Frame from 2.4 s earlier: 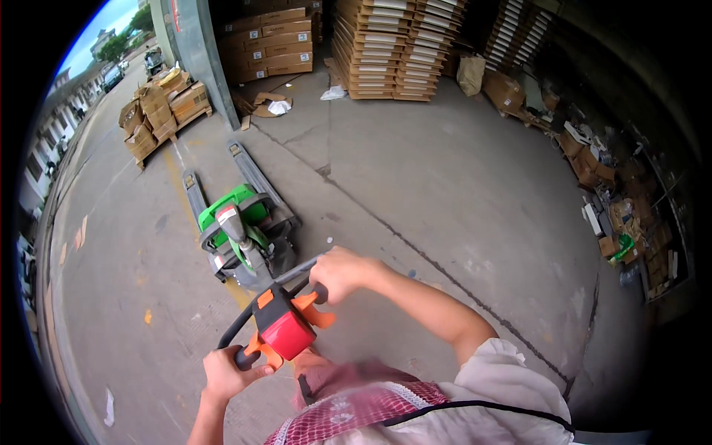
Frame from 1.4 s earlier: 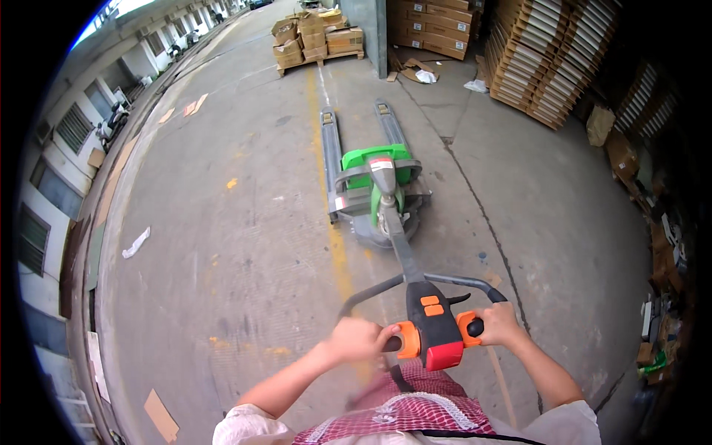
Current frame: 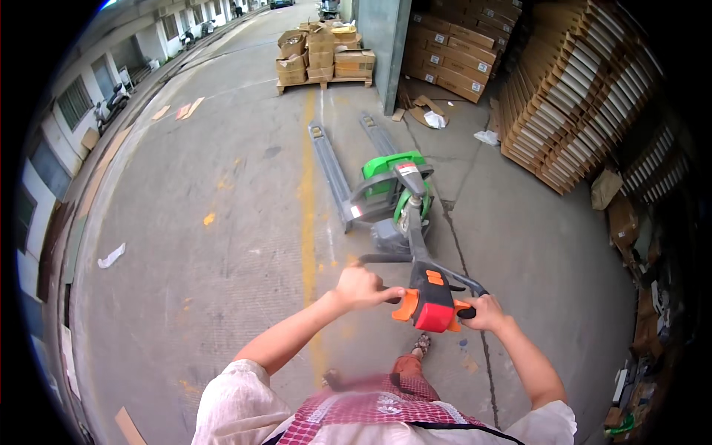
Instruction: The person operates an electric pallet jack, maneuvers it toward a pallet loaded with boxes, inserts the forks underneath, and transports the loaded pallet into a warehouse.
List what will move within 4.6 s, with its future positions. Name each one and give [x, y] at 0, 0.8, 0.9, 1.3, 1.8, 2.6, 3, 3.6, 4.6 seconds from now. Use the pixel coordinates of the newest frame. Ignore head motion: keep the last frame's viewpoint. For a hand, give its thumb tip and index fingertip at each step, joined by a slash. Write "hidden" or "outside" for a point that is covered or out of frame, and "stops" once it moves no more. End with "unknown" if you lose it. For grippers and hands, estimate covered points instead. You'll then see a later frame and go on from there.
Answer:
green electric pallet jack: [398, 186] [396, 123] [391, 121] [387, 99] [367, 88] [326, 68] [312, 63] [302, 48] [317, 44]
left hand: [403, 295]/[374, 293] [484, 185]/[474, 205] [483, 178]/[474, 197] [470, 141]/[455, 160] [427, 112]/[423, 130] [338, 113]/[329, 124] [255, 103]/[252, 106] [269, 77]/[265, 80] [292, 73]/[289, 74]
right hand: [462, 315]/[465, 307] [502, 188]/[501, 184] [501, 180]/[500, 176] [472, 140]/[470, 138] [440, 115]/[440, 111] [371, 112]/[372, 112] [290, 106]/[293, 109] [297, 82]/[298, 82] [320, 72]/[324, 73]

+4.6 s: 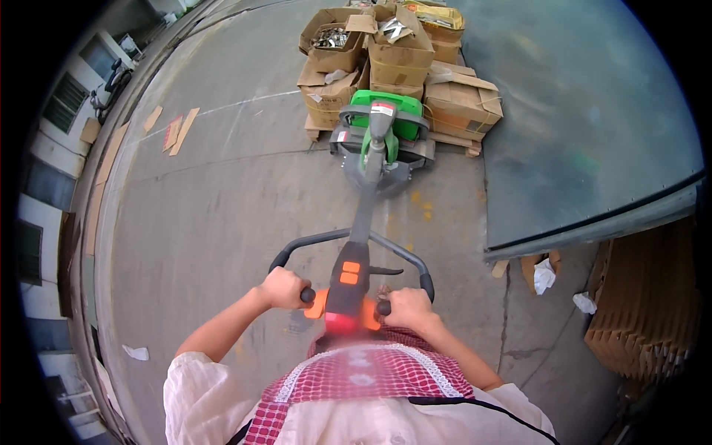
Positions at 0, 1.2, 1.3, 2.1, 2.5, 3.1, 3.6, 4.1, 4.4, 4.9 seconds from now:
green electric pallet jack: [380, 126] [384, 175] [382, 173] [336, 150] [383, 127] [390, 131] [377, 131] stops
left hand: [305, 303]/[299, 295] [346, 372]/[349, 355] [339, 368]/[339, 354] [262, 255]/[251, 236] [368, 293]/[344, 281] [392, 250]/[366, 245] [394, 259]/[370, 252] [391, 256]/[366, 252] [388, 247]/[364, 247] [384, 244]/[361, 247]
right hand: [388, 317]/[397, 309] [434, 373]/[437, 363] [426, 374]/[430, 364] [318, 300]/[330, 295] [450, 298]/[451, 290] [473, 256]/[454, 215] [467, 272]/[446, 228] [468, 275]/[445, 228] [468, 266]/[444, 219] [472, 272]/[444, 222]

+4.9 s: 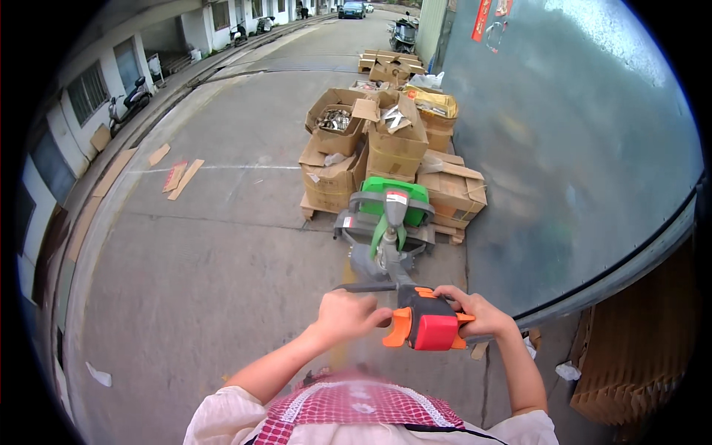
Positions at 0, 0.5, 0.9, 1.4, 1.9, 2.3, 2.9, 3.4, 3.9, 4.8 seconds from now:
green electric pallet jack: [393, 211] [392, 215] [390, 223] [390, 215] [380, 189] [386, 162] [425, 203] [420, 215] [326, 236] outside
wooden pallet loaded with cardboard boxes: [394, 154] [394, 154] [394, 154] [394, 154] [378, 138] [381, 118] [427, 158] [418, 157] [321, 168] outside
left hand: [390, 311]/[368, 314] [392, 329]/[375, 305] [386, 326]/[374, 304] [386, 325]/[376, 301] [396, 311]/[382, 288] [394, 277]/[378, 253] [363, 314]/[356, 293] [342, 331]/[338, 315] [254, 390]/[252, 362] unknown
right hand: [463, 337]/[440, 296] [461, 324]/[443, 287] [471, 322]/[451, 289] [473, 315]/[471, 303] [479, 304]/[484, 291] [485, 285]/[482, 275] [453, 312]/[452, 308] [435, 343]/[436, 337] [353, 419]/[359, 412] unknown

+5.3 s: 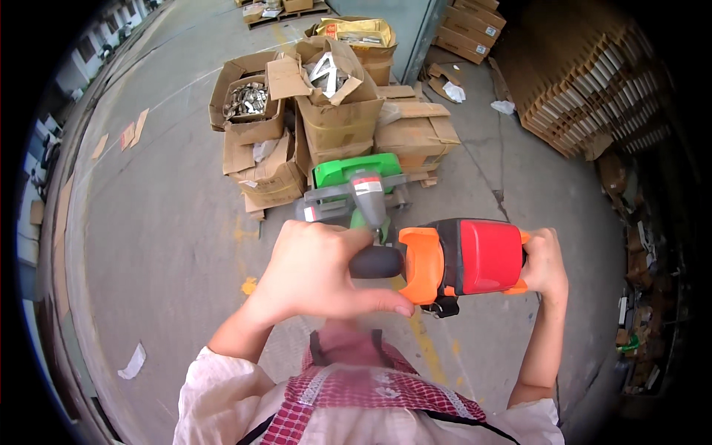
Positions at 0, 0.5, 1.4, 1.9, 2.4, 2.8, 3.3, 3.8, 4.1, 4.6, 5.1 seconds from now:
green electric pallet jack: [363, 197] [420, 427] [258, 444] outside outside outside outside outside outside outside outside
wooden pallet loaded with cardboard boxes: [334, 125] outside outside outside outside outside outside outside outside outside outside
left hand: [399, 314]/[354, 265] outside outside outside unknown
right hand: [503, 265]/[504, 244] outside outside outside outside outside outside outside outside outside outside

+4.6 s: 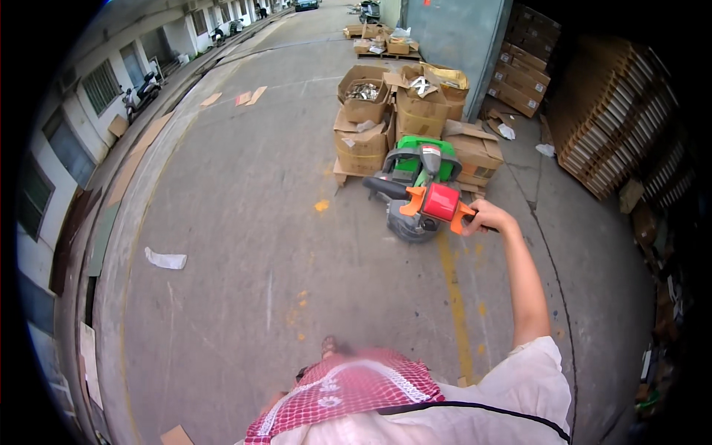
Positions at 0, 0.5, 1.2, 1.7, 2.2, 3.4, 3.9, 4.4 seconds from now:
green electric pallet jack: [424, 169] [397, 209] [390, 217] [412, 230] [515, 202] [336, 313] [274, 279] [239, 192]
wooden pallet loaded with cardboard boxes: [417, 119] [391, 139] [386, 146] [409, 154] [518, 146] [319, 246] [258, 219] [235, 142]
left hand: [294, 396]/[291, 397] [287, 364]/[287, 363] [281, 376]/[279, 376] [308, 301]/[310, 297] [434, 162]/[409, 178] [272, 408]/[271, 383] [244, 386]/[253, 368] [190, 312]/[205, 296]
right hand: [466, 234]/[469, 225] [458, 234]/[463, 224] [462, 230]/[463, 219] [469, 228]/[476, 224] [522, 243]/[522, 238] [353, 440]/[366, 432] [316, 427]/[326, 413] [266, 363]/[274, 354]

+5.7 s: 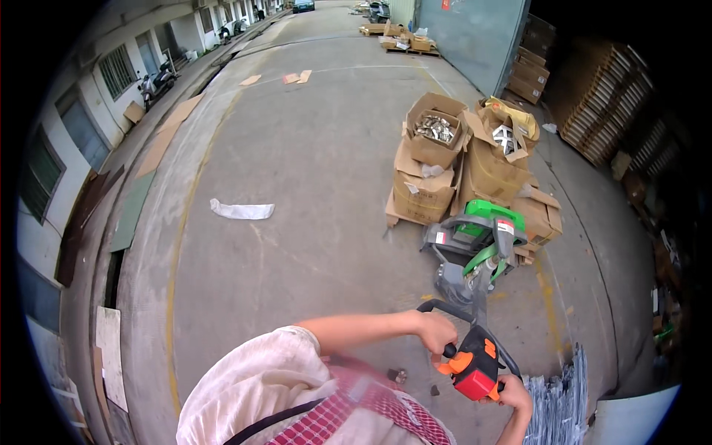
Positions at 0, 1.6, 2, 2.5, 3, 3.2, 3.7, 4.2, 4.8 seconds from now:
green electric pallet jack: [486, 237] [424, 188] [434, 167] [487, 177] [523, 160] [531, 164] [561, 199] [566, 190] [548, 158]
wooden pallet loaded with cardboard boxes: [481, 172] [408, 114] [417, 99] [452, 107] [481, 107] [485, 109] [535, 146] [550, 152] [534, 130]
left hand: [435, 365]/[440, 348] [345, 214]/[340, 215] [374, 196]/[369, 197] [439, 211]/[419, 209] [515, 214]/[490, 214] [551, 221]/[514, 227] [602, 301]/[581, 315] [594, 287]/[589, 290] [604, 226]/[593, 235]
right hand: [491, 399]/[491, 390] [334, 319]/[346, 319] [333, 288]/[345, 295] [443, 323]/[455, 325] [533, 298]/[538, 293] [561, 308]/[564, 306] [601, 344]/[603, 337] [609, 295]/[610, 291] [604, 236]/[605, 232]

